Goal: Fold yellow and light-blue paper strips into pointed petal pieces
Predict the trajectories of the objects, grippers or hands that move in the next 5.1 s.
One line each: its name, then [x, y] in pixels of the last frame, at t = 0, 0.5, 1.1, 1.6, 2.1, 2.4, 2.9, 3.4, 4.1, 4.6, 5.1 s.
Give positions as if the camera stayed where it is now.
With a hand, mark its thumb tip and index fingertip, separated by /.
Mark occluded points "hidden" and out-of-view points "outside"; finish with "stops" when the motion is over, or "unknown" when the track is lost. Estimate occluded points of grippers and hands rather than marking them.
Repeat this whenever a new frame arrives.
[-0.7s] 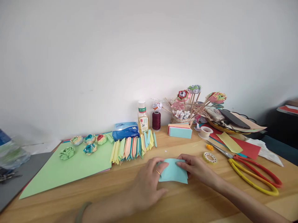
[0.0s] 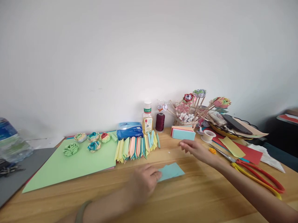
light-blue paper strip: [169, 173] [159, 168] [162, 168] [168, 179] [169, 198] [173, 202] [172, 204] [172, 204] [171, 202] [170, 189] [167, 191]
light-blue paper strip: [172, 168] [171, 162] [181, 135] stops
left hand: [156, 174]/[164, 176] [157, 163]/[154, 170] [157, 167]/[158, 168] [155, 178]/[163, 182] [162, 215]/[162, 213] [160, 209]/[165, 211] [155, 208]/[159, 207] [154, 205]/[158, 209] [161, 210]/[173, 209] [165, 198]/[173, 194] [154, 209]/[158, 198]
right hand: [180, 143]/[179, 149] [177, 160]/[177, 162] [185, 134]/[190, 138] [177, 184]/[172, 173] [185, 200]/[185, 207] [185, 197]/[185, 200] [184, 195]/[182, 192] [183, 194]/[187, 198] [183, 194]/[189, 200] [179, 220]/[169, 191] [191, 217]/[177, 188]

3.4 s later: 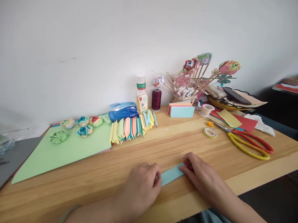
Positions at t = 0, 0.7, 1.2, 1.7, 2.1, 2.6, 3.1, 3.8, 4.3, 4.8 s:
light-blue paper strip: [172, 175] [171, 173] [170, 162] [167, 164] [168, 163] [166, 165] [173, 147] [160, 157] [163, 163] [167, 159]
left hand: [155, 177]/[158, 180] [162, 181]/[172, 178] [165, 171]/[172, 166] [155, 181]/[158, 171] [155, 179]/[158, 171] [146, 179]/[155, 175] [150, 166]/[158, 154] [149, 167]/[163, 154] [152, 164]/[159, 155] [155, 176]/[159, 171]
right hand: [182, 165]/[186, 168] [182, 165]/[188, 170] [179, 187]/[169, 164] [190, 183]/[177, 161] [174, 200]/[163, 169] [191, 169]/[181, 154] [180, 153]/[177, 147] [164, 169]/[159, 157] [175, 172]/[161, 168] [171, 169]/[167, 169]

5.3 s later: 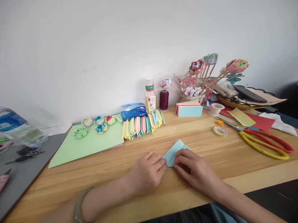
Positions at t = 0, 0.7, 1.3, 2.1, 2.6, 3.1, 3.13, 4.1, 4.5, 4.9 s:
light-blue paper strip: [176, 153] [176, 153] [177, 160] [180, 166] [180, 170] [179, 170] [179, 170] [169, 155] [172, 151] [170, 149]
left hand: [165, 169]/[167, 167] [167, 169]/[168, 168] [165, 165]/[165, 163] [162, 160]/[166, 156] [163, 160]/[166, 156] [161, 160]/[168, 157] [161, 160]/[168, 157] [162, 160]/[170, 155] [163, 168]/[168, 162] [164, 168]/[168, 164]
right hand: [176, 163]/[176, 168] [176, 161]/[177, 166] [180, 173]/[172, 171] [174, 148]/[172, 151] [173, 154]/[171, 156] [174, 156]/[170, 159] [174, 156]/[169, 158] [181, 161]/[180, 167] [177, 163]/[174, 166] [175, 158]/[176, 162]

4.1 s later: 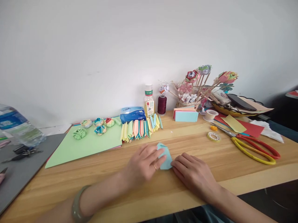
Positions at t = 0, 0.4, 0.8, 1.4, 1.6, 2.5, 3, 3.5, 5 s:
light-blue paper strip: [164, 157] [168, 154] [166, 152] [166, 152] [165, 152] [175, 162] [173, 168] [174, 167] [168, 157]
left hand: [158, 162]/[166, 157] [159, 170]/[164, 165] [160, 170]/[164, 166] [160, 169]/[165, 166] [162, 170]/[166, 167] [157, 165]/[163, 161] [159, 161]/[164, 158] [162, 159]/[161, 158] [157, 159]/[159, 158]
right hand: [176, 164]/[175, 169] [172, 166]/[170, 169] [171, 161]/[171, 164] [170, 158]/[171, 162] [169, 158]/[171, 161] [170, 154]/[168, 154] [171, 153]/[170, 155] [170, 154]/[167, 157] [190, 159]/[183, 157]

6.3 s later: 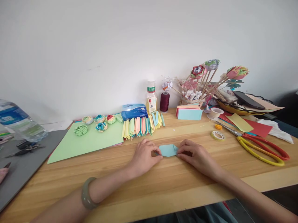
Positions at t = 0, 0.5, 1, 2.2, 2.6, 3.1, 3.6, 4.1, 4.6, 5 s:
light-blue paper strip: [168, 150] [168, 150] [168, 151] [168, 151] [170, 153] [165, 161] [167, 157] [165, 154] [164, 154] [163, 152]
left hand: [161, 156]/[161, 156] [164, 154]/[161, 156] [160, 153]/[159, 157] [159, 158]/[161, 159] [153, 153]/[160, 155] [162, 158]/[164, 150] [163, 164]/[163, 157] [158, 158]/[157, 159] [157, 159]/[156, 157] [158, 157]/[159, 157]
right hand: [178, 153]/[178, 157] [177, 152]/[177, 157] [178, 152]/[178, 155] [184, 158]/[176, 157] [185, 168]/[175, 168] [175, 151]/[165, 151] [179, 157]/[171, 151] [175, 153]/[170, 153] [174, 154]/[169, 153] [172, 154]/[170, 156]

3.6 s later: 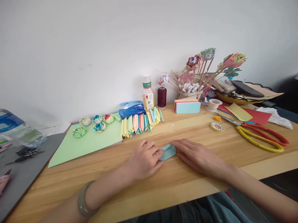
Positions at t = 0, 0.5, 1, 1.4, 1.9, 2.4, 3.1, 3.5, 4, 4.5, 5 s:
light-blue paper strip: [167, 152] [165, 149] [164, 150] [163, 147] [163, 148] [162, 148] [166, 147] [166, 146] [165, 148] [169, 148] [167, 150]
left hand: [164, 160]/[163, 152] [158, 154]/[157, 154] [158, 155]/[156, 152] [158, 153]/[159, 152] [155, 149]/[155, 153] [155, 149]/[155, 148] [162, 161]/[166, 153] [162, 165]/[165, 155] [161, 164]/[164, 155] [155, 161]/[166, 157] [161, 157]/[164, 153]
right hand: [179, 151]/[170, 146] [175, 148]/[170, 148] [174, 148]/[169, 148] [172, 148]/[170, 151] [171, 146]/[173, 150] [172, 147]/[174, 151] [175, 155]/[167, 146] [176, 174]/[164, 150] [177, 164]/[166, 145] [181, 148]/[171, 141] [176, 153]/[171, 153]

